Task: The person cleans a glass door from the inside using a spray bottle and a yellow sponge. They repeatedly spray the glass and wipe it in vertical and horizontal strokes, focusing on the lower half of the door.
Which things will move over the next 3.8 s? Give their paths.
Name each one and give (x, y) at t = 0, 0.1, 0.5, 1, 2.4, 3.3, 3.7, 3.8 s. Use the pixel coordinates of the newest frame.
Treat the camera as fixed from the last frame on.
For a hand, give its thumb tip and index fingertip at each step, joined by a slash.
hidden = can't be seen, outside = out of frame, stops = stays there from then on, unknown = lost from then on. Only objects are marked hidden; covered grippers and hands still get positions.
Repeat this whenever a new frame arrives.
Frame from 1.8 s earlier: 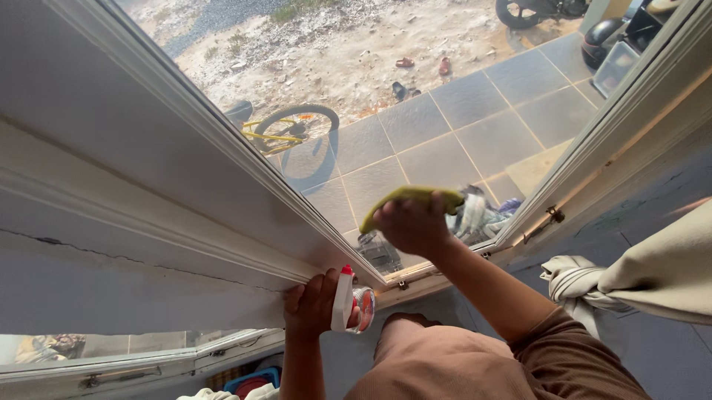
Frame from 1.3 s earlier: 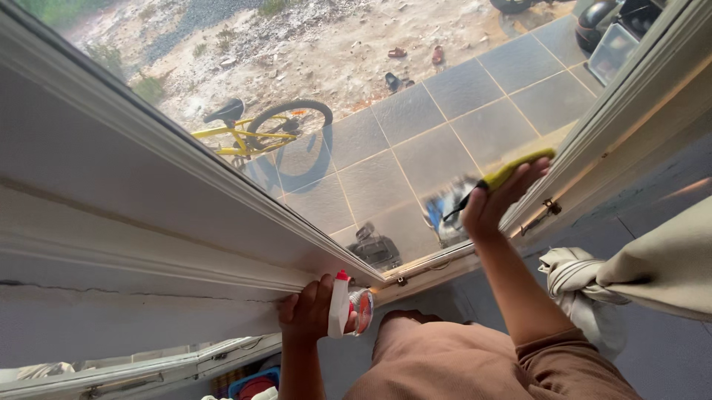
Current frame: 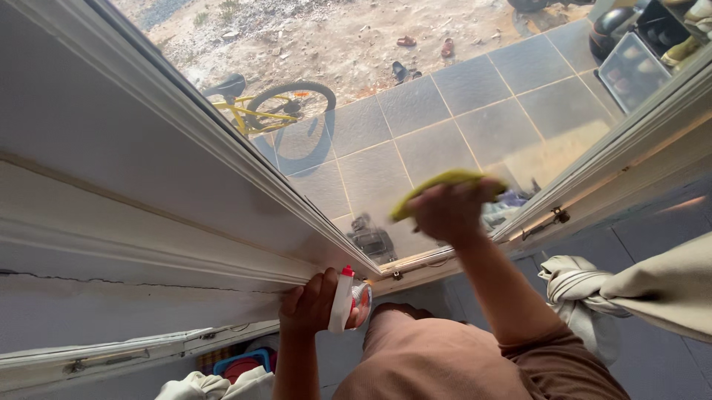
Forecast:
yellow cleaning cloth with black trim: (445, 187) (519, 154) (409, 179) (640, 45) (545, 168) (482, 183) (499, 183) (542, 151)
spray bottle with white trigger and red nozzle: (348, 302) (346, 303) (346, 300) (347, 298) (346, 293) (354, 304) (370, 314) (375, 315)
left hand: (354, 305)/(340, 272) (354, 306)/(339, 273) (355, 304)/(340, 267) (351, 300)/(339, 264) (352, 296)/(340, 261) (358, 304)/(356, 284) (380, 321)/(381, 294) (382, 324)/(382, 310)
right hand: (410, 212)/(433, 186) (495, 169)/(551, 142) (375, 201)/(383, 186) (589, 96)/(685, 41) (512, 184)/(561, 166) (451, 201)/(490, 185) (469, 201)/(506, 181) (488, 183)/(550, 157)

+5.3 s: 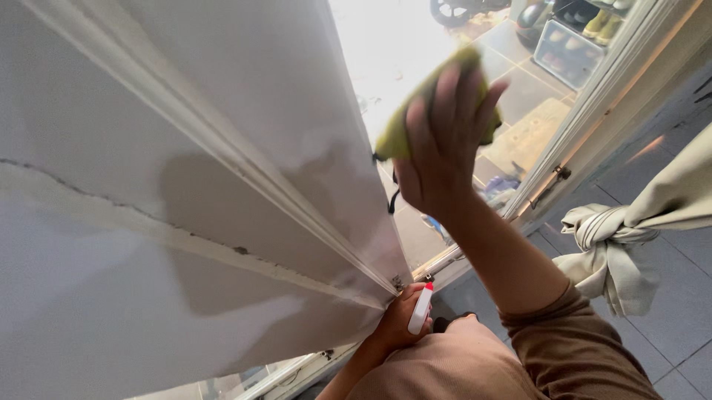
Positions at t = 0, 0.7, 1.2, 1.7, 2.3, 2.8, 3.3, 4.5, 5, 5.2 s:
yellow cleaning cloth with black trim: (434, 106) (463, 103) outside (530, 155) (472, 145) (555, 67) (506, 130) (438, 154) (542, 122) (501, 158)
spray bottle with white trigger and red nozzle: (421, 310) (422, 302) (422, 296) (425, 299) (420, 297) stops
left hand: (429, 322)/(431, 301) (430, 307)/(426, 286) (432, 299)/(425, 287) (436, 305)/(429, 290) (430, 303)/(425, 289) (430, 304)/(425, 281) (429, 303)/(426, 281) (428, 304)/(425, 280) (425, 302)/(421, 285) (425, 301)/(422, 277)
right hand: (404, 153)/(416, 103) (436, 119)/(446, 87) (571, 40)/outside (524, 154)/(553, 143) (440, 176)/(466, 148) (518, 106)/(572, 71) (485, 154)/(514, 126) (404, 195)/(399, 175) (523, 137)/(563, 114) (482, 175)/(518, 152)

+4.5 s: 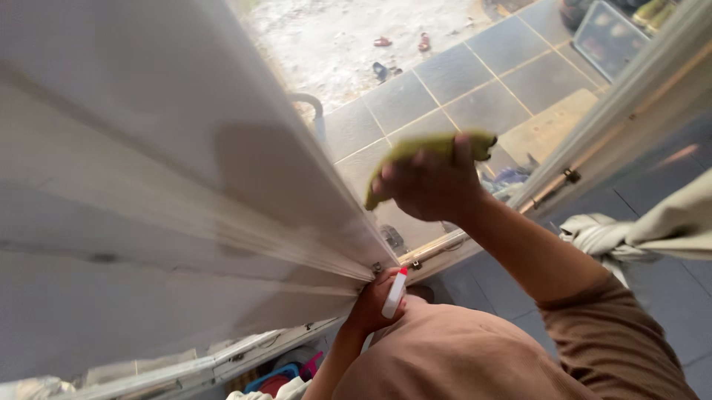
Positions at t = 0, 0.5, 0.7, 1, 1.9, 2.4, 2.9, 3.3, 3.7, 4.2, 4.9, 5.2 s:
yellow cleaning cloth with black trim: (428, 156) (555, 131) (503, 165) (521, 128) (421, 208) (548, 119) (470, 188) (499, 145) (461, 174) (485, 169) (412, 189) (504, 157)
spray bottle with white trigger and red nozzle: (395, 294) (393, 293) (393, 292) (398, 301) (389, 315) stops
left hand: (403, 304)/(404, 279) (401, 301)/(400, 283) (401, 300)/(402, 275) (415, 312)/(403, 289) (397, 319)/(387, 288) (407, 329)/(391, 292) stops
right hand: (387, 195)/(380, 175) (531, 145)/(581, 125) (478, 181)/(523, 160) (487, 155)/(521, 126) (395, 233)/(392, 221) (501, 155)/(557, 116) (443, 207)/(450, 196) (460, 179)/(505, 147) (434, 198)/(452, 181) (455, 196)/(486, 169) (379, 219)/(379, 208) (470, 189)/(502, 167)

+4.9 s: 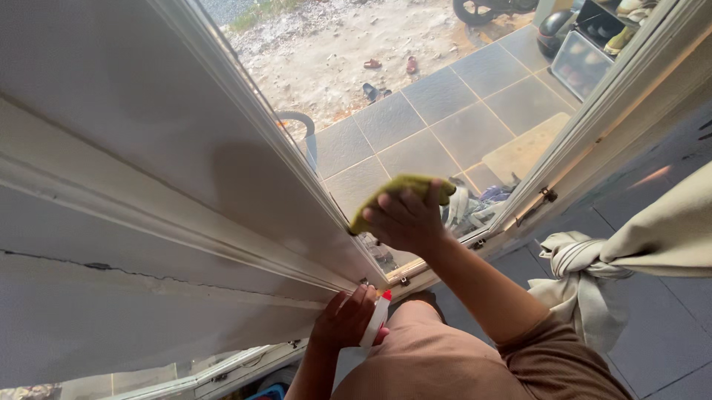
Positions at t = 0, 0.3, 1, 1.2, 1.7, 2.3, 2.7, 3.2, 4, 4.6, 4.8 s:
yellow cleaning cloth with black trim: (398, 194) (484, 165) (405, 132) (413, 189) (538, 93) (502, 150) (480, 182) (508, 198) (501, 165) (452, 162) (468, 180)
right hand: (367, 223)/(367, 211) (454, 196)/(481, 174) (372, 179)/(385, 140) (384, 218)/(394, 202) (495, 137)/(550, 94) (474, 176)/(507, 151) (466, 195)/(471, 177) (560, 193)/(520, 171) (509, 163)/(513, 161) (428, 201)/(455, 165) (445, 202)/(474, 175)

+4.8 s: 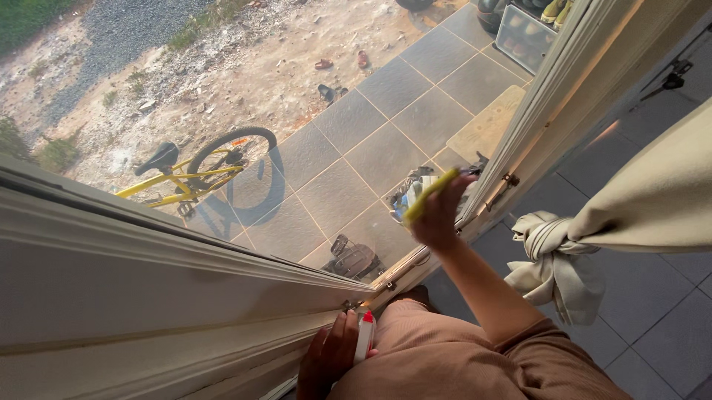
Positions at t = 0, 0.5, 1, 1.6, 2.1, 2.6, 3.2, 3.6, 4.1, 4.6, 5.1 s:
yellow cleaning cloth with black trim: (432, 194) (482, 147) (518, 70) (472, 179) (397, 228) (437, 172) (508, 136) (350, 241) (495, 127) (407, 191) (386, 218)
spray bottle with white trigger and red nozzle: (365, 338) (366, 341) (365, 343) (370, 345) stops
left hand: (377, 350)/(351, 317) (378, 350)/(356, 315) (378, 352)/(357, 317) (380, 354)/(361, 319) (382, 355)/(363, 319) (385, 359)/(361, 323) (386, 363)/(360, 325) (384, 355)/(359, 320) (387, 362)/(361, 325) (385, 359)/(360, 323) (384, 357)/(359, 323)
right hand: (413, 219)/(437, 190) (471, 166)/(513, 127) (503, 102)/(563, 47) (473, 177)/(508, 157) (387, 246)/(400, 234) (411, 194)/(444, 161) (495, 153)/(545, 115) (351, 256)/(351, 252) (484, 147)/(539, 106) (397, 207)/(423, 181) (374, 229)/(406, 201)

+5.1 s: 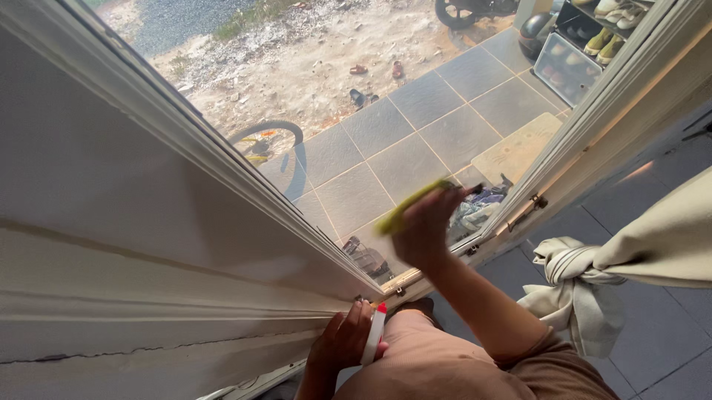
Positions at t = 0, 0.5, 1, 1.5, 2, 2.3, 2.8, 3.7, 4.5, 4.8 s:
yellow cleaning cloth with black trim: (412, 204) (523, 156) (417, 220) (406, 226) (513, 162) (407, 232) (488, 158) (540, 131) (507, 166) (503, 178)
right hand: (397, 214)/(435, 190) (513, 170)/(562, 144) (409, 231)/(426, 211) (396, 235)/(425, 216) (498, 177)/(543, 154) (400, 244)/(406, 228) (465, 185)/(504, 151) (519, 150)/(575, 113) (492, 181)/(532, 151) (498, 189)/(536, 165)

